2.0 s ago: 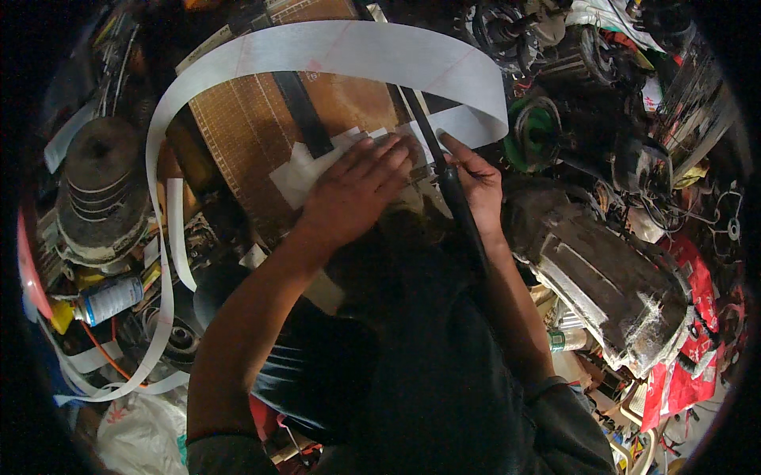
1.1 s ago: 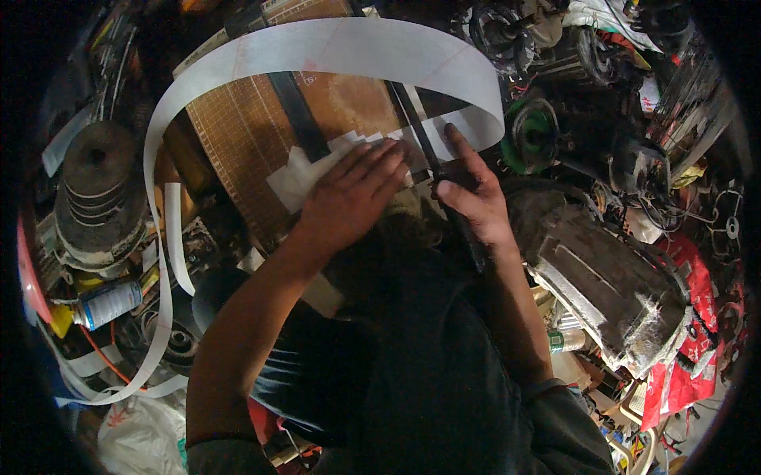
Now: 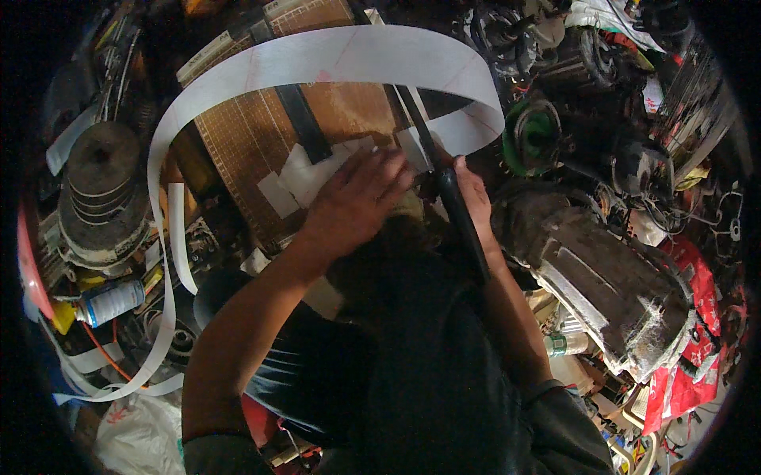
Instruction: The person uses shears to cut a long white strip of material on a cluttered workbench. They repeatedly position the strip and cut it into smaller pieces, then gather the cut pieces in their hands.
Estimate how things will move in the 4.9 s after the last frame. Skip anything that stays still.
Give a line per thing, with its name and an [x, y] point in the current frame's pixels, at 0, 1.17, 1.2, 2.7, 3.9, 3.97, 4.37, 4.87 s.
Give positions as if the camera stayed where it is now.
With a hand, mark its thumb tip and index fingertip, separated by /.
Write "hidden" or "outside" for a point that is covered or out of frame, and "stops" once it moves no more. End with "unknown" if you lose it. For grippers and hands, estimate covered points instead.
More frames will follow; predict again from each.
long white paper strip: [314, 56] [314, 68] [314, 68] [302, 83] [303, 95] [303, 88] [298, 91] [295, 115]
right hand: [453, 159]/[429, 143] [435, 164]/[434, 140] [435, 164]/[434, 139] [454, 160]/[429, 153] [435, 184]/[441, 141] [435, 185]/[439, 145] [451, 183]/[445, 151] [440, 162]/[438, 142]

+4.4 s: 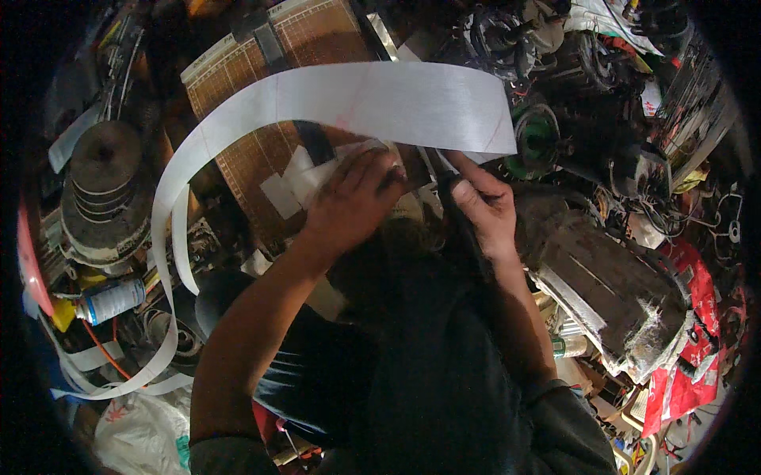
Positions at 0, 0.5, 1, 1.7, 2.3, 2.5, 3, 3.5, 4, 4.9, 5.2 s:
long white paper strip: [302, 94] [299, 118] [300, 113] [298, 117] [287, 110] [287, 111] [288, 118] [288, 121] [281, 130] [277, 121] [277, 135]
right hand: [451, 186]/[445, 155] [441, 165]/[439, 146] [441, 167]/[439, 145] [435, 189]/[438, 145] [463, 171]/[450, 150] [453, 164]/[429, 162] [437, 170]/[437, 145] [448, 173]/[448, 148] [434, 187]/[437, 152] [462, 168]/[439, 151] [445, 163]/[443, 143]

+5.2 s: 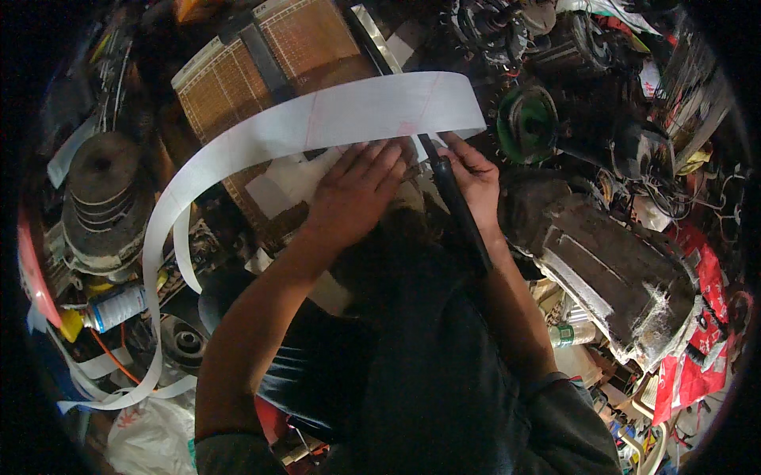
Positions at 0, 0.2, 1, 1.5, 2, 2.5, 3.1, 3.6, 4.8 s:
long white paper strip: [269, 134] [272, 133] [269, 135] [263, 142] [259, 139] [258, 143] [258, 143] [256, 145] [253, 152]
right hand: [440, 151]/[437, 131] [437, 152]/[438, 132] [446, 155]/[445, 136] [429, 173]/[430, 137] [458, 153]/[431, 138] [435, 155]/[429, 137] [433, 159]/[428, 139] [431, 182]/[436, 141] [437, 157]/[429, 145]

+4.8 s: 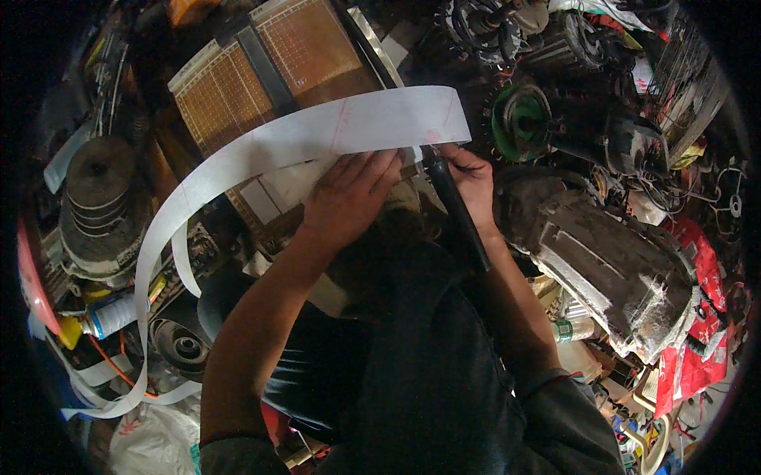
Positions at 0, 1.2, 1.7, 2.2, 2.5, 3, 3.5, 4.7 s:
long white paper strip: [250, 154] [247, 157] [242, 162] [240, 166] [241, 162] [241, 164] [240, 172] [205, 207]
bunch of small white paper pieces: [288, 188] [288, 188] [287, 189] [287, 192] [287, 192] [287, 192] [287, 192] [339, 178]
left hand: [380, 187]/[396, 159] [383, 183]/[402, 152] [380, 184]/[389, 163] [382, 184]/[391, 159] [379, 181]/[392, 158] [379, 182]/[394, 159] [384, 185]/[403, 157] [357, 221]/[269, 169]
right hand: [432, 157]/[424, 145] [425, 183]/[428, 141] [456, 160]/[438, 152] [431, 156]/[423, 143] [426, 160]/[421, 145] [423, 161]/[419, 151] [436, 188]/[443, 141] [368, 222]/[385, 167]

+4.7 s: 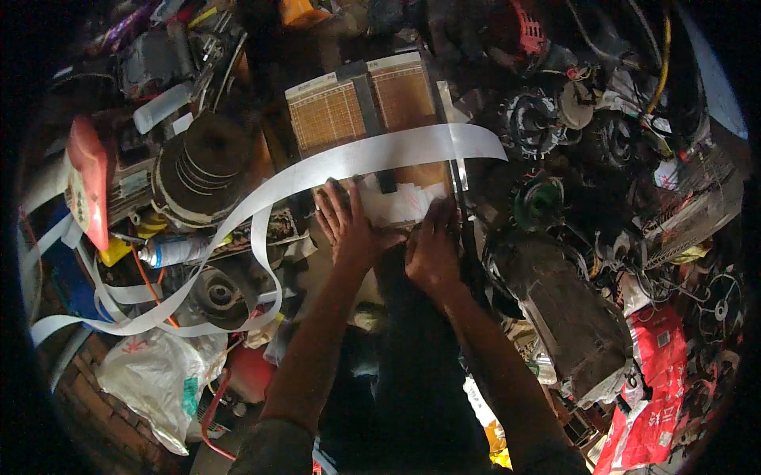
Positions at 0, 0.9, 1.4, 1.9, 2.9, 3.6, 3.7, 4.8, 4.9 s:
bunch of small white paper pieces: [398, 204] [386, 204] [384, 208] [368, 216] [350, 266] outside outside outside outside
left hand: [401, 238]/[350, 182] [379, 224]/[368, 190] [384, 232]/[367, 194] [330, 232]/[368, 219] [344, 272]/[368, 255] outside outside outside outside
right hand: [409, 241]/[433, 206] [400, 248]/[402, 212] [392, 247]/[394, 212] [375, 244]/[361, 221] [371, 288]/[355, 271] outside outside unknown

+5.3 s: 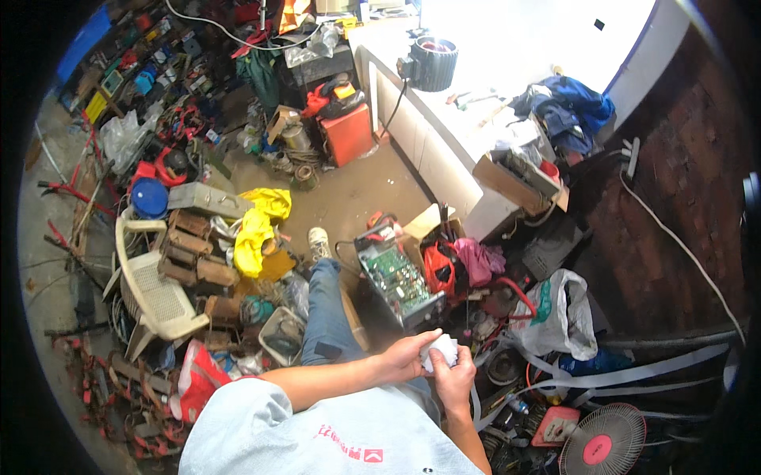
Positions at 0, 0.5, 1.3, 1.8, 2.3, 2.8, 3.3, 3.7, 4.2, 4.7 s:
bunch of small white paper pieces: [441, 351] [328, 176] [371, 70] [412, 49] [411, 50] [408, 45] [410, 69] [370, 86] [329, 130] [287, 213]
left hand: [437, 332]/[449, 342] [331, 172]/[341, 174] [377, 69]/[387, 73] [415, 45]/[426, 55] [413, 47]/[421, 55] [408, 48]/[417, 57] [413, 69]/[420, 82] [376, 89]/[375, 103] [332, 139]/[328, 149] [283, 217]/[281, 229]
right hand: [433, 352]/[445, 346] [324, 175]/[333, 169] [372, 73]/[375, 64] [409, 50]/[428, 48] [421, 50]/[424, 54] [424, 42]/[425, 45] [419, 70]/[419, 75] [373, 86]/[375, 92] [322, 136]/[330, 141] [274, 222]/[283, 234]

